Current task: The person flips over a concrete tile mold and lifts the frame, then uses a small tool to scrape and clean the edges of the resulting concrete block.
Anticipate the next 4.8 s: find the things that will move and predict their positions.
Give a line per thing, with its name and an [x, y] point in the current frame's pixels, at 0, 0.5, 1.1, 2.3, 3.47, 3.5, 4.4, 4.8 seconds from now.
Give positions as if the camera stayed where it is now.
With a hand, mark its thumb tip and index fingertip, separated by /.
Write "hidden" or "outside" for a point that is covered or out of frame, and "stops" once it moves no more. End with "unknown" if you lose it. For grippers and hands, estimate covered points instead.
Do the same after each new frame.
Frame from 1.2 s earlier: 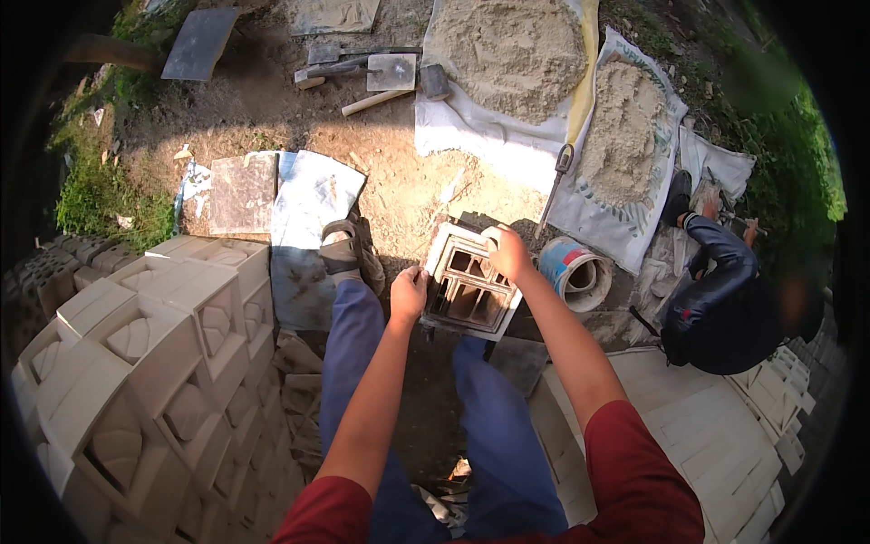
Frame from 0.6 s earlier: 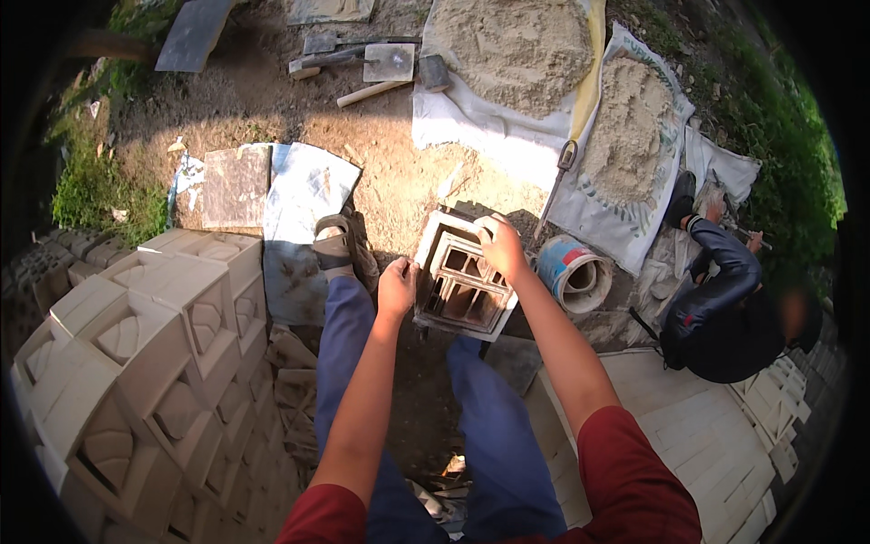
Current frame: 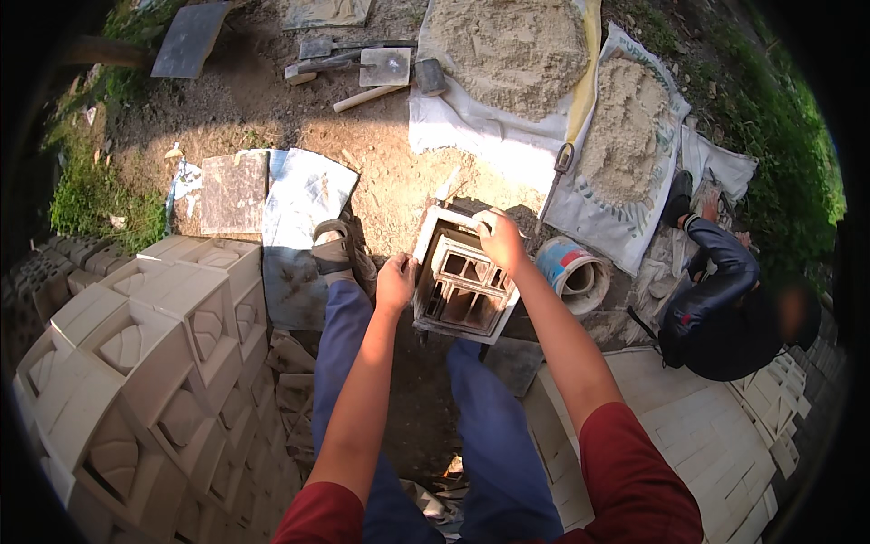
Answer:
L-shaped metal mold frame piece: [432, 216] [431, 220] [434, 223] [433, 230] [434, 231] [434, 231] [415, 193] [364, 167]
left hand: [415, 260]/[412, 263] [414, 265]/[411, 269] [415, 269]/[413, 272] [416, 276]/[415, 281] [415, 276]/[416, 281] [415, 276]/[415, 281] [399, 253]/[383, 248] [338, 236]/[325, 227]
right hand: [478, 224]/[476, 219] [476, 230]/[475, 225] [480, 232]/[476, 226] [481, 239]/[478, 235] [480, 242]/[477, 238] [480, 242]/[477, 237] [457, 220]/[464, 202] [442, 186]/[436, 155]

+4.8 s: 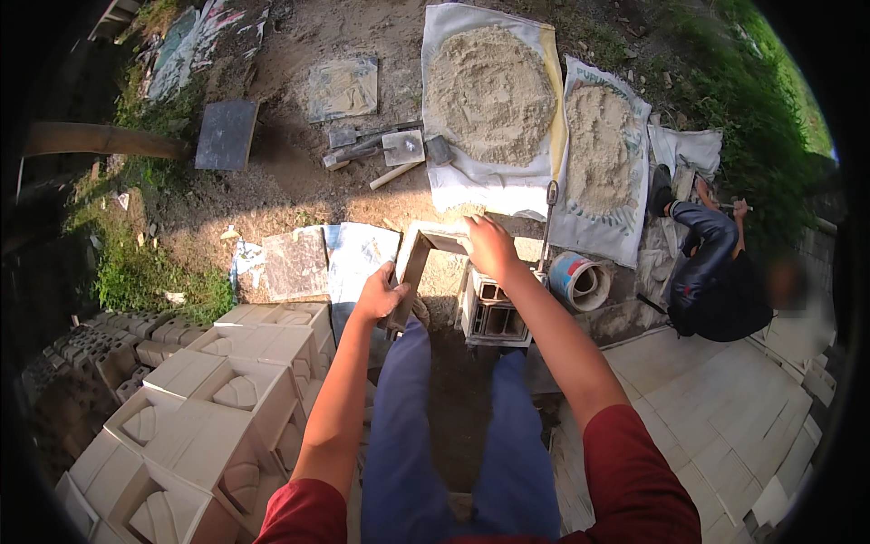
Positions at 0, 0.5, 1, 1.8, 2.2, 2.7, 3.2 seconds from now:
L-shaped metal mold frame piece: [419, 235] [398, 250] [410, 283] [386, 279] [336, 217] [297, 128] [340, 37]
left hand: [409, 285]/[398, 280] [399, 313]/[388, 302] [415, 344]/[404, 325] [401, 335]/[390, 317] [354, 280]/[338, 274] [305, 194]/[292, 189] [322, 82]/[314, 76]
right hand: [474, 240]/[465, 220] [435, 275]/[405, 250] [451, 298]/[413, 284] [436, 287]/[390, 272] [439, 254]/[401, 225] [408, 147]/[417, 95] [424, 48]/[442, 54]

